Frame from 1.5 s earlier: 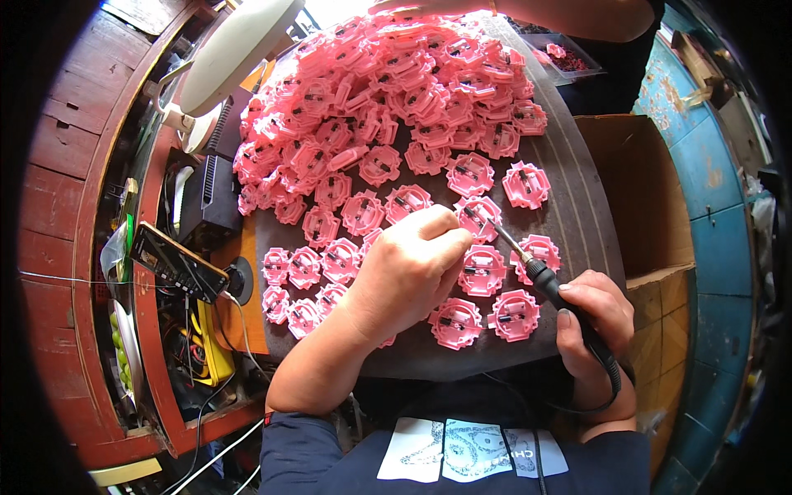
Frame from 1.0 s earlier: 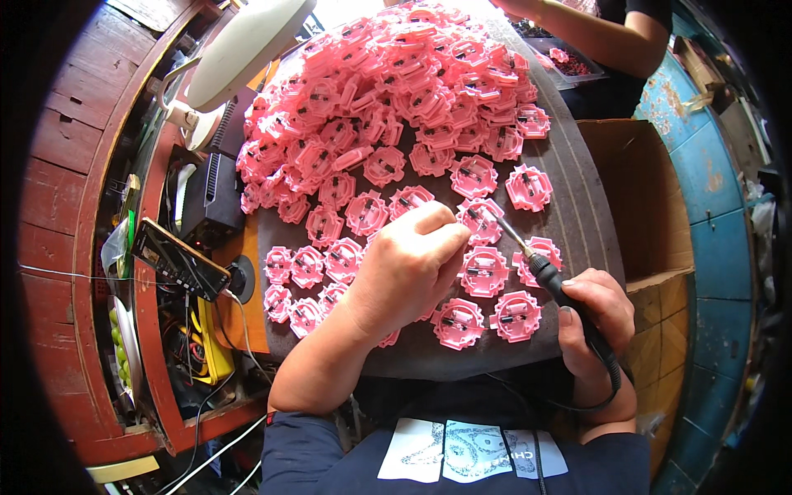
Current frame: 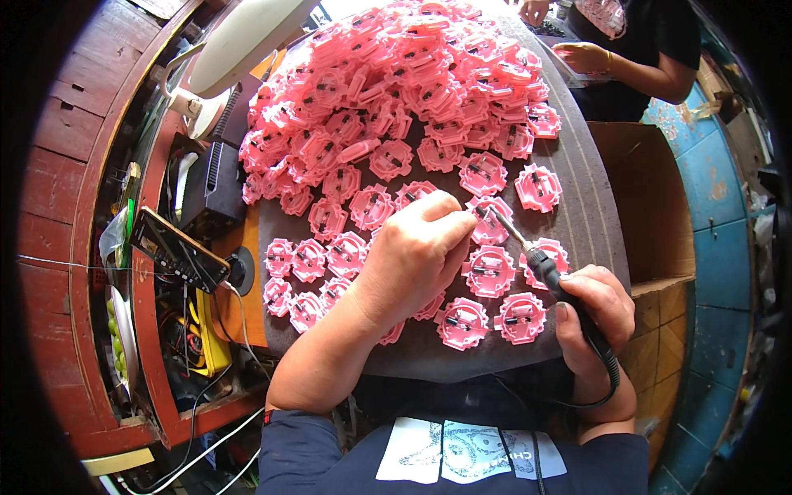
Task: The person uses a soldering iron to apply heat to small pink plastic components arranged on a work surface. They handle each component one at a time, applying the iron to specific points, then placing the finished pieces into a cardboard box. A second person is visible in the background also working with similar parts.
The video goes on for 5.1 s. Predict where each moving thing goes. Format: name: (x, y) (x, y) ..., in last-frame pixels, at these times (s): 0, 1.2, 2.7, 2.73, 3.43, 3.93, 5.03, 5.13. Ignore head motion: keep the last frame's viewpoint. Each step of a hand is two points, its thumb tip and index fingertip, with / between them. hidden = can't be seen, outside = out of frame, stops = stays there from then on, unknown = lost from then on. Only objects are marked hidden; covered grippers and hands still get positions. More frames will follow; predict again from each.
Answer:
black soldering iron: (553, 281) (559, 285) (566, 287) (567, 287) (593, 315) (567, 299) stops
thin solder wire: (480, 217) (476, 217) (468, 215) (467, 216) (465, 204) (471, 211) (476, 208) hidden
left hand: (465, 236)/(473, 224) (462, 243)/(470, 232) (452, 235)/(461, 226) (451, 234)/(460, 224) (448, 231)/(451, 220) (473, 248)/(459, 250) stops
right hand: (555, 306)/(564, 279) (563, 313)/(570, 288) (572, 316)/(580, 291) (573, 315)/(582, 291) (602, 356)/(612, 321) (573, 333)/(586, 301) stops

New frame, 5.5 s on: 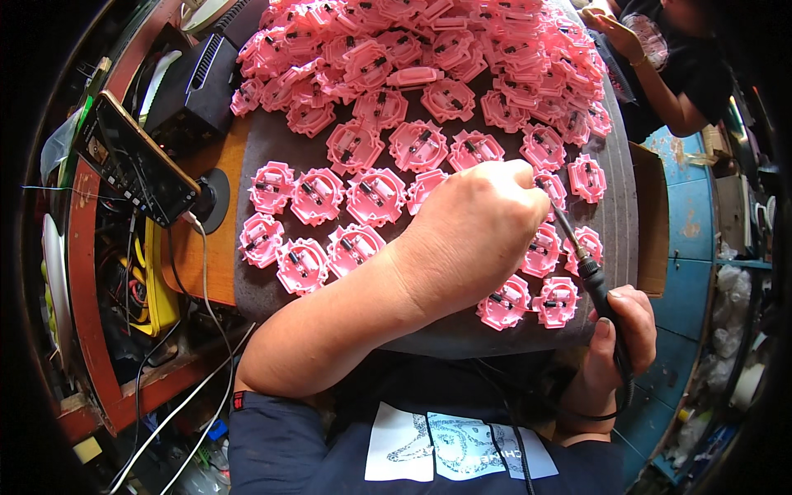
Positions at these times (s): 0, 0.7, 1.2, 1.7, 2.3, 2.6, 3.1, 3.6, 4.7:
black soldering iron: (598, 288) (596, 288) (606, 292) (592, 290) (605, 296) (620, 310) (631, 337) (626, 338) (620, 328)
thin solder wire: hidden hidden hidden (541, 177) (543, 174) (546, 170) (562, 171) (598, 265) (582, 256)
left hand: (526, 224)/(518, 220) (525, 223)/(519, 218) (527, 224)/(530, 213) (517, 203)/(518, 197) (520, 204)/(521, 192) (523, 194)/(531, 181) (523, 188)/(540, 177) (567, 287)/(588, 278) (557, 274)/(572, 267)
right hand: (596, 323)/(611, 296) (595, 320)/(609, 295) (607, 327)/(621, 299) (588, 324)/(605, 296) (603, 333)/(619, 305) (619, 348)/(635, 317) (631, 374)/(644, 344) (619, 367)/(635, 347) (613, 355)/(629, 336)

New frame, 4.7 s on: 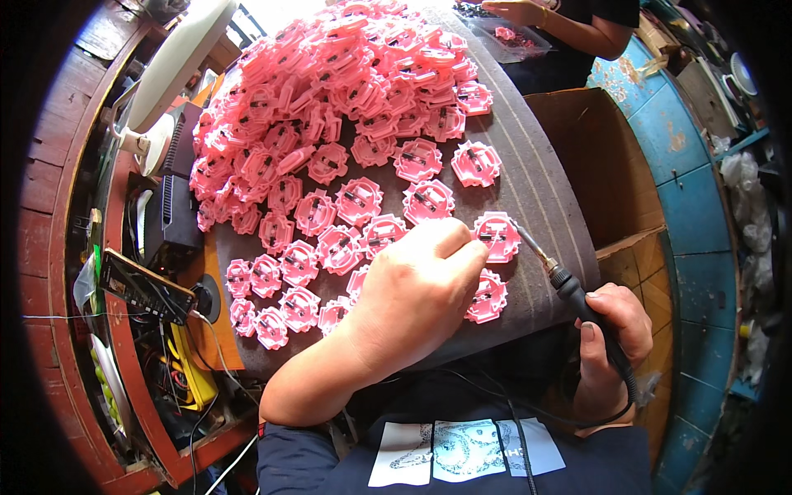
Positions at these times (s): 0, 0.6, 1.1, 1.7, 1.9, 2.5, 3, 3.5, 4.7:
black soldering iron: (574, 296) (558, 299) (557, 298) (559, 299) (563, 299) (565, 310) (565, 310) (576, 307) (560, 356)
thin solder wire: (490, 243) (484, 241) (486, 237) (485, 236) (484, 236) (493, 247) (494, 247) (493, 247) (481, 289)
left hand: (472, 270)/(480, 258) (462, 266)/(469, 258) (468, 259)/(473, 252) (466, 260)/(473, 252) (465, 263)/(471, 255) (472, 275)/(483, 262) (475, 275)/(483, 260) (472, 278)/(480, 264) (454, 315)/(460, 307)
right hand: (576, 327)/(588, 301) (559, 327)/(572, 299) (559, 329)/(571, 299) (562, 330)/(573, 301) (565, 330)/(577, 301) (569, 337)/(580, 312) (569, 338)/(580, 312) (580, 340)/(594, 311) (561, 382)/(571, 357)

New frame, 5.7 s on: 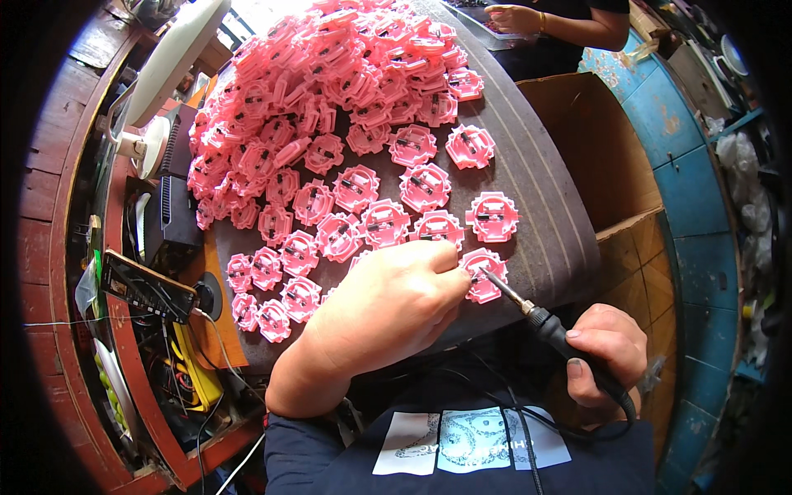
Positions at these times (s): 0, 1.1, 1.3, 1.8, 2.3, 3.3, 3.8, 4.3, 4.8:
black soldering iron: (558, 337) (549, 336) (548, 337) (565, 343) (561, 345) (558, 343) (568, 337) (564, 201) (543, 191)
thin solder wire: (476, 272) (473, 269) (472, 270) (482, 272) (485, 276) (486, 273) (477, 246) (464, 147) (463, 137)
left hand: (447, 304)/(453, 292) (451, 299)/(447, 292) (450, 298)/(448, 289) (462, 299)/(463, 291) (462, 304)/(465, 298) (461, 298)/(469, 287) (455, 256)/(462, 253) (443, 158)/(451, 153) (446, 161)/(452, 154)
right hand: (561, 366)/(571, 336) (553, 363)/(559, 337) (553, 363)/(559, 337) (566, 371)/(577, 342) (565, 371)/(575, 345) (564, 369)/(572, 344) (570, 368)/(583, 338) (569, 221)/(574, 195) (553, 210)/(557, 187)

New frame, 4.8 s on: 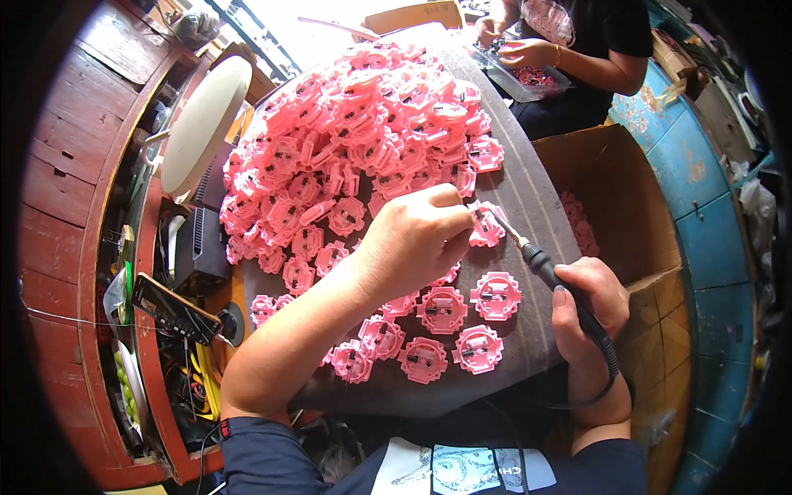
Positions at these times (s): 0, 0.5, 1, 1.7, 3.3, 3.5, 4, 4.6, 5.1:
black soldering iron: (547, 272) (545, 274) (545, 274) (548, 274) (555, 288) (554, 289) (551, 287) stops
right hand: (555, 290)/(560, 270) (552, 291)/(558, 270) (552, 291)/(558, 271) (556, 294)/(560, 273) (565, 308)/(568, 288) (564, 307)/(568, 287) (560, 307)/(566, 286) stops

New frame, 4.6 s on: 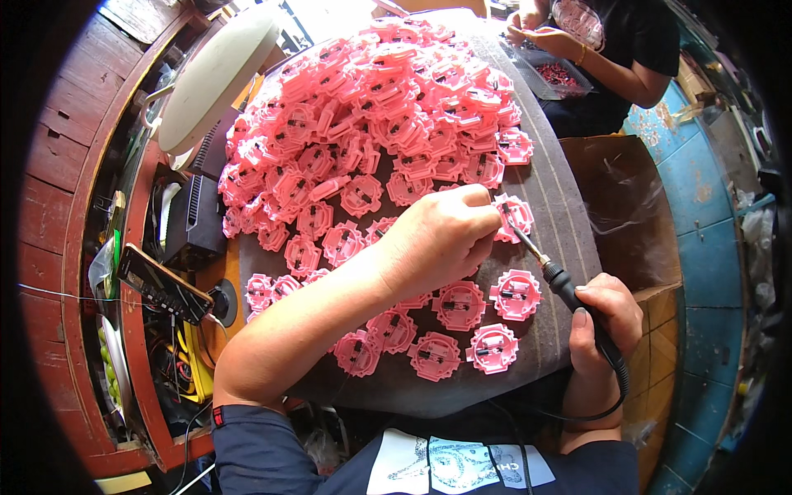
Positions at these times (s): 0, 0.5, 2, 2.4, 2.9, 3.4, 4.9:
black soldering iron: (567, 291) (568, 290) (618, 332) (673, 307) (669, 304) (677, 344) (549, 314)
thin solder wire: (502, 213) (507, 214) (438, 432) (353, 395) hidden hidden hidden
left hand: (485, 238)/(493, 229) (489, 236)/(494, 227) (417, 440)/(422, 433) (345, 411)/(344, 411) (295, 376)/(296, 378) (300, 357)/(300, 351) (499, 361)/(508, 341)
right hand: (573, 310)/(582, 290) (575, 311)/(583, 290) (619, 399)/(638, 334) (675, 351)/(682, 313) (679, 342)/(682, 312) (675, 389)/(686, 359) (524, 340)/(531, 338)

